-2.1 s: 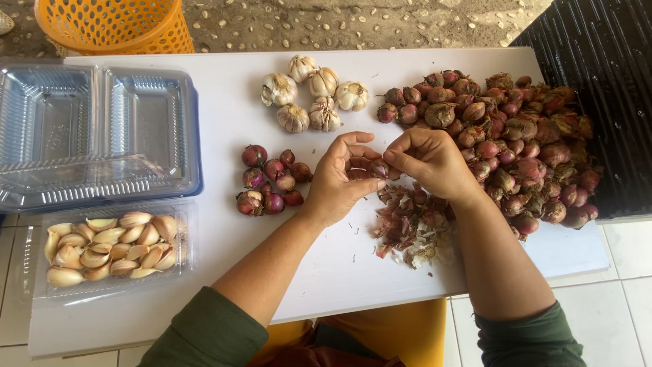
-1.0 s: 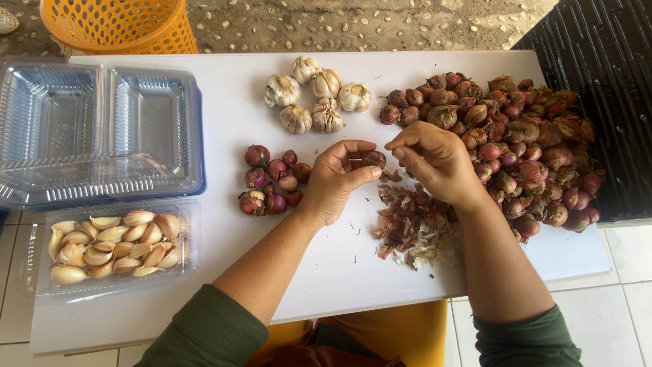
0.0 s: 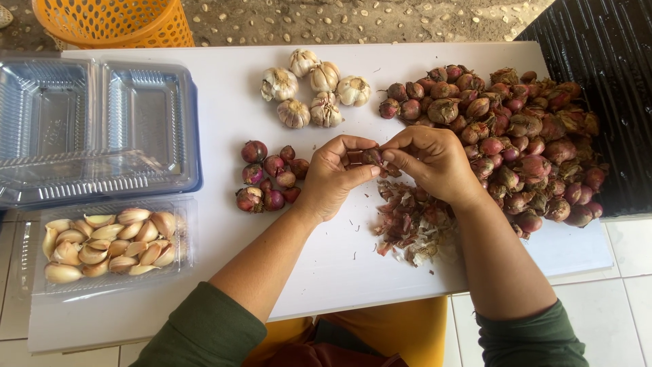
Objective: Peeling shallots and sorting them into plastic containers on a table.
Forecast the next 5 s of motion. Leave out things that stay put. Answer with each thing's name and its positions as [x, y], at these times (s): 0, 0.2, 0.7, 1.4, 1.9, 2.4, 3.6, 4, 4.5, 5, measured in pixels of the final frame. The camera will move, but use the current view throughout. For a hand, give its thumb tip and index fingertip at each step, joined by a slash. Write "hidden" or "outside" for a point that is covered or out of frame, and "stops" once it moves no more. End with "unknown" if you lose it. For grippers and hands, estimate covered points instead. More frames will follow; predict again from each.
left hand: [380, 172]/[374, 146] [380, 173]/[373, 147] [379, 171]/[371, 146] [385, 175]/[376, 152] [378, 167]/[366, 145] [378, 167]/[367, 145] [378, 167]/[366, 147] [376, 171]/[372, 147] [371, 163]/[373, 140] [364, 154]/[370, 142]
right hand: [386, 150]/[388, 151] [390, 150]/[388, 153] [391, 158]/[389, 151] [387, 158]/[392, 155] [382, 152]/[384, 150] [390, 145]/[390, 143] [381, 153]/[385, 151] [385, 159]/[389, 157] [391, 146]/[388, 149] [374, 161]/[377, 153]

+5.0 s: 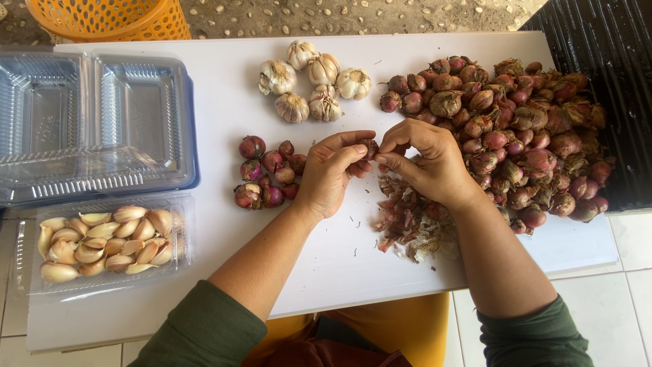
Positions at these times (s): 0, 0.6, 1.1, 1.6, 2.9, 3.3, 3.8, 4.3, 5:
small purple shallot: [368, 149] [370, 152] [373, 153] [367, 149] [376, 152] [375, 152] [373, 149] [371, 153] [277, 166]
left hand: [365, 148]/[371, 136] [370, 152]/[375, 138] [369, 150]/[375, 137] [377, 154]/[372, 136] [378, 165]/[378, 133] [378, 165]/[376, 134] [379, 163]/[378, 134] [382, 161]/[380, 139] [282, 176]/[289, 162]
right hand: [375, 155]/[378, 147] [382, 150]/[382, 146] [392, 152]/[387, 155] [378, 157]/[382, 150] [390, 151]/[390, 144] [390, 153]/[389, 147] [390, 147]/[391, 140] [362, 184]/[366, 169] [361, 187]/[364, 181]

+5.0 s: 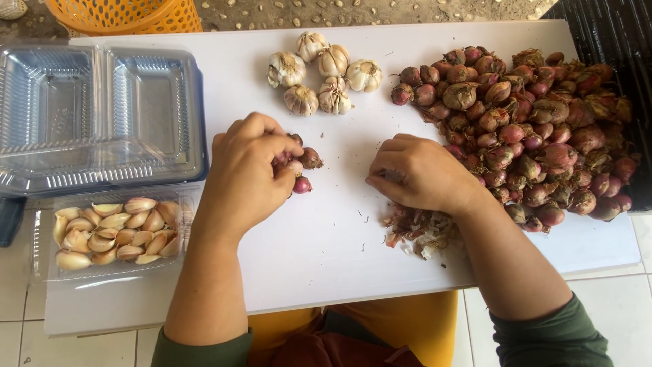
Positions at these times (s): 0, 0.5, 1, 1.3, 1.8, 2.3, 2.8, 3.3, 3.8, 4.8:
clear plastic clamshell container: [101, 108] [101, 108] [101, 108] [101, 108] [101, 108] [101, 108] [101, 108] [101, 108] [108, 113] [36, 117]
left hand: [289, 170]/[296, 156] [325, 185]/[324, 152] [322, 161]/[321, 155] [360, 172]/[357, 165] [357, 174]/[354, 168] [249, 174]/[235, 140] [119, 193]/[51, 120] [71, 194]/[88, 188] [65, 184]/outside [79, 178]/outside
right hand: [369, 181]/[372, 176] [370, 174]/[374, 163] [373, 174]/[382, 173] [370, 194]/[372, 187] [365, 212]/[367, 201] [341, 176]/[336, 168] [221, 170]/[186, 127] [143, 122]/[133, 70] [63, 95]/[69, 39] outside

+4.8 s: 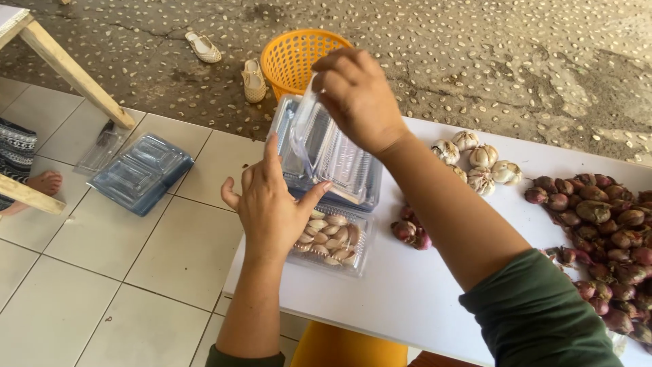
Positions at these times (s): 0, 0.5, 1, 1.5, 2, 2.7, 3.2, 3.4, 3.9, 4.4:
clear plastic clamshell container: [326, 143] [328, 127] [322, 131] [320, 130] [314, 131] [311, 138] [313, 136] [316, 138] [316, 136] [415, 96]
clear plastic clamshell container: [324, 146] [326, 130] [320, 134] [318, 133] [312, 134] [309, 141] [311, 140] [314, 143] [317, 145] [316, 148]
left hand: [329, 184]/[272, 138] [323, 182]/[313, 144] [320, 184]/[309, 153] [313, 184]/[303, 159] [315, 183]/[304, 153] [310, 184]/[299, 154] [307, 180]/[297, 155] [306, 181]/[296, 171] [288, 177]/[281, 177] [271, 176]/[270, 180]
right hand: [309, 92]/[317, 87] [325, 125]/[314, 94] [320, 134]/[317, 119] [317, 142]/[308, 127] [310, 181]/[305, 133] [313, 177]/[307, 142] [310, 179]/[305, 150] [307, 178]/[310, 162] [338, 153]/[336, 148] [455, 90]/[469, 72]

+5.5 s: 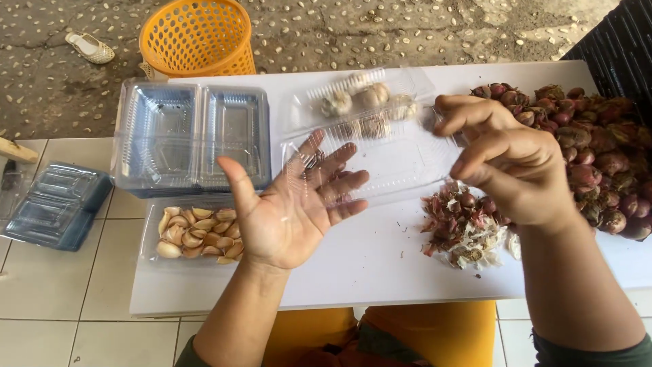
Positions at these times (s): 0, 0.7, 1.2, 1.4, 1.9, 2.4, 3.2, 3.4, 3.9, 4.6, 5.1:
bunch of peeled shallots: [318, 170] [330, 180] [347, 184] [406, 181] [427, 175] [432, 160] stops
clear plastic clamshell container: [362, 138] [317, 133] [336, 148] [352, 167] [346, 176] [339, 184] [345, 192] stops
round red shallot: hidden hidden hidden hidden hidden hidden hidden [424, 140] [420, 139] [373, 169] [370, 167]
left hand: [222, 162]/[322, 133] [292, 176]/[287, 143] [317, 191]/[309, 160] [334, 205]/[323, 178] [324, 218]/[309, 196] [322, 232]/[305, 205] [368, 192]/[374, 176] [361, 169]/[363, 146] [357, 166]/[358, 142] [355, 173]/[356, 149] [364, 181]/[365, 160]
right hand: [460, 172]/[463, 178] [314, 203]/[318, 174] [338, 200]/[337, 173] [382, 204]/[385, 169] [426, 174]/[414, 148] [406, 152]/[401, 136] [405, 135]/[405, 129] [439, 128]/[434, 123] [413, 149]/[418, 132] [380, 175]/[376, 163] [430, 156]/[427, 148]

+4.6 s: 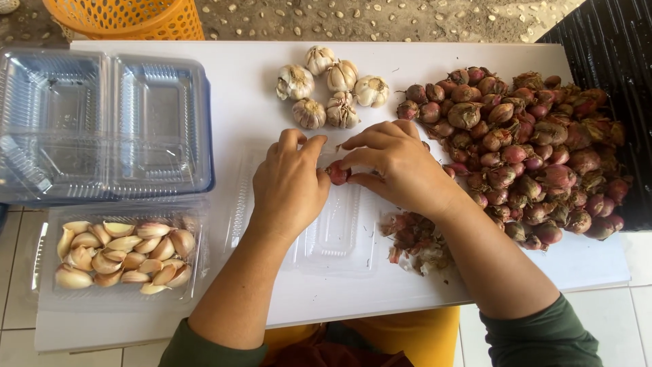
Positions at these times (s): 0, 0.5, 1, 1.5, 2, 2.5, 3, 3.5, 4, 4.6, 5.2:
small red shallot: [410, 165] [410, 165] [410, 168] [359, 170] stops
reddish-brown shallot: [385, 181] [385, 181] [385, 181] [385, 181] [385, 181] [385, 181] [387, 182] [347, 193] [346, 199] [330, 192] [330, 188]
left hand: [317, 174]/[319, 144] [329, 183]/[329, 158] [327, 181]/[326, 160] [328, 181]/[325, 158] [330, 185]/[324, 158] [323, 183]/[325, 151] [319, 180]/[323, 150] [315, 163]/[322, 153] [309, 164]/[317, 153] [312, 170]/[317, 161] [330, 184]/[328, 173]
right hand: [347, 179]/[343, 165] [405, 159]/[401, 149] [407, 185]/[404, 159] [362, 182]/[361, 164] [365, 169]/[367, 164] [407, 170]/[394, 156] [391, 203]/[389, 168] [352, 208]/[346, 185] [347, 212]/[323, 189] [329, 202]/[332, 189] [366, 176]/[366, 167]

